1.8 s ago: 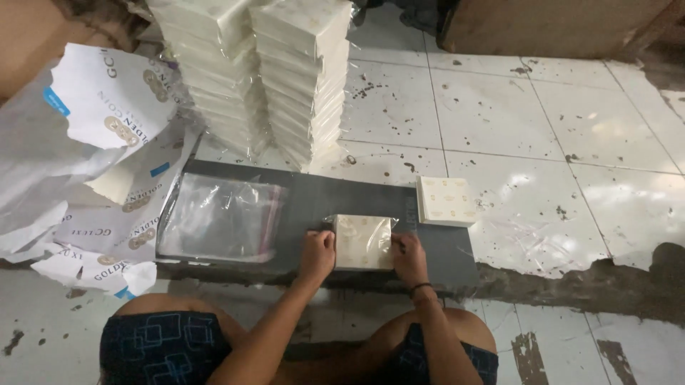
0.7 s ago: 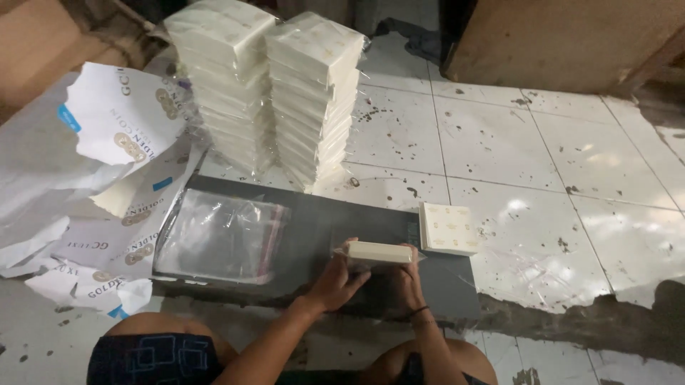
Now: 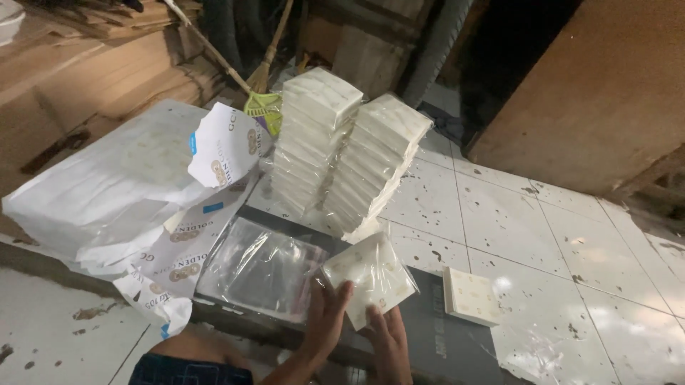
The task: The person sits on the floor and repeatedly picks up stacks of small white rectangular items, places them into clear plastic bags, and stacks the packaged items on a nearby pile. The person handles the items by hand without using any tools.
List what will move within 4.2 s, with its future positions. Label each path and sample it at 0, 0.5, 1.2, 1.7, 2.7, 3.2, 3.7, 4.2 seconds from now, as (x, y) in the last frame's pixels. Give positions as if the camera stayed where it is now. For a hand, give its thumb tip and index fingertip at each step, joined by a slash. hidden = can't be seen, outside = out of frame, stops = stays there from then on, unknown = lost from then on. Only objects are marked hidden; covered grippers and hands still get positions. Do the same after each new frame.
bagged stack of cream papers: (369, 278) (408, 235) (360, 86) (312, 74) (301, 87) (301, 87) hidden hidden
clear plastic bag: hidden hidden hidden hidden hidden (270, 268) (273, 268) (289, 271)
left hand: (347, 285)/(339, 275) (307, 291)/(303, 273) (309, 276)/(308, 267) (306, 271)/(303, 261) (295, 288)/(293, 278) (290, 269)/(286, 269) stops
right hand: (377, 308)/(371, 295) (418, 255)/(423, 267) (407, 117)/(409, 127) (355, 86)/(356, 99) (342, 104)/(351, 102) (313, 269)/(328, 272) (309, 275)/(326, 275) (334, 266)/(333, 268)

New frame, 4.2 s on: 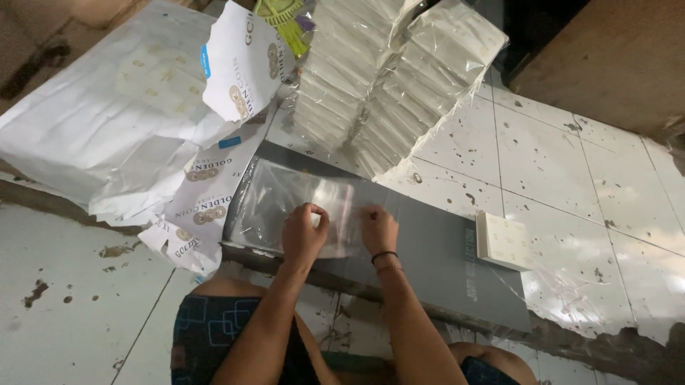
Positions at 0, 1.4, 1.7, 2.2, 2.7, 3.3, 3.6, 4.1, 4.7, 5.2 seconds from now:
clear plastic bag: (316, 214) (370, 225) stops
loose stack of cream papers: (504, 241) (504, 241) (503, 243) (509, 245) (527, 271) (504, 242) (505, 243) (505, 242) (523, 263) (509, 285)
left hand: (322, 214)/(319, 214) (463, 235)/(446, 229) (508, 235)/(482, 238) (521, 236)/(480, 224) (531, 270)/(520, 254) (505, 227)/(478, 231) (505, 228)/(479, 231) (504, 227)/(479, 229) (520, 268)/(504, 231) (516, 295)/(498, 250)
right hand: (367, 211)/(364, 213) (523, 239)/(531, 241) (524, 232)/(514, 247) (525, 250)/(531, 241) (534, 288)/(545, 272) (522, 239)/(520, 241) (523, 231)/(523, 237) (520, 230)/(524, 236) (533, 281)/(545, 266) (515, 293)/(526, 272)

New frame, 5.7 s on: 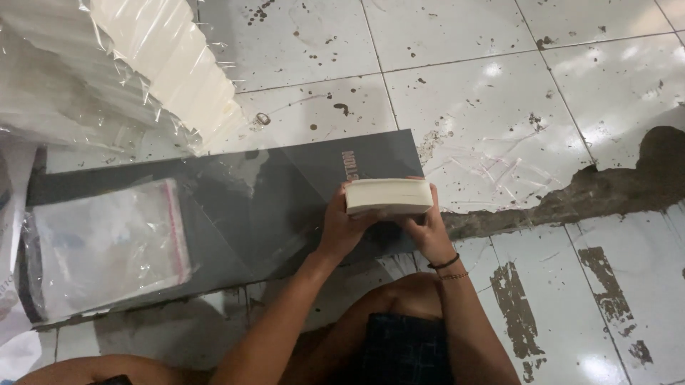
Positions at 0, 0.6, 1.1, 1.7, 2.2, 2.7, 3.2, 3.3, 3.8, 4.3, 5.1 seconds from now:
left hand: (387, 210)/(364, 180) (385, 213)/(363, 189) (385, 211)/(359, 186) (387, 210)/(363, 181) (364, 168)/(361, 175) (368, 178)/(371, 178) (395, 212)/(372, 186) (394, 212)/(373, 187) (394, 220)/(374, 184) stops
right hand: (398, 219)/(410, 181) (397, 218)/(406, 183) (403, 216)/(410, 188) (397, 219)/(408, 182) (395, 221)/(408, 185) (401, 217)/(414, 186) (437, 180)/(424, 168) (418, 181)/(416, 176) (417, 172)/(417, 175) (422, 172)/(419, 182) (431, 181)/(424, 169)

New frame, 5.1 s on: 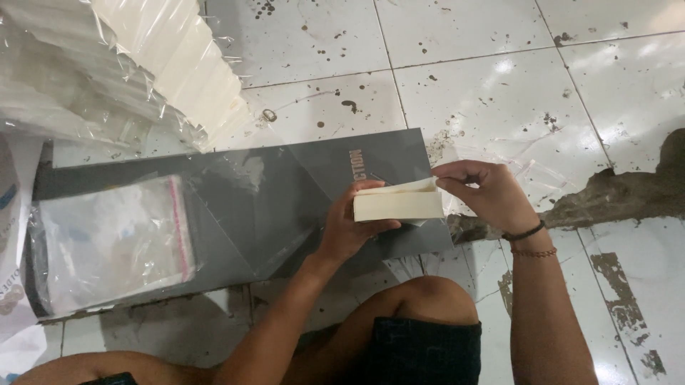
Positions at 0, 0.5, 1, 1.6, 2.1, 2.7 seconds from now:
loose stack of cream papers: (398, 203) (398, 203) (400, 201) (399, 204) (397, 202) (385, 206)
single cream paper sheet: (410, 185) (417, 184) (433, 187) (456, 182) (458, 171) hidden
left hand: (401, 222)/(382, 180) (401, 218)/(382, 181) (402, 220)/(381, 184) (398, 219)/(383, 191) (391, 218)/(380, 192) (399, 222)/(359, 177)
right hand: (440, 181)/(433, 169) (443, 186)/(447, 169) (450, 185)/(459, 170) (485, 173)/(490, 179) (480, 152)/(478, 145) (385, 194)/(385, 190)

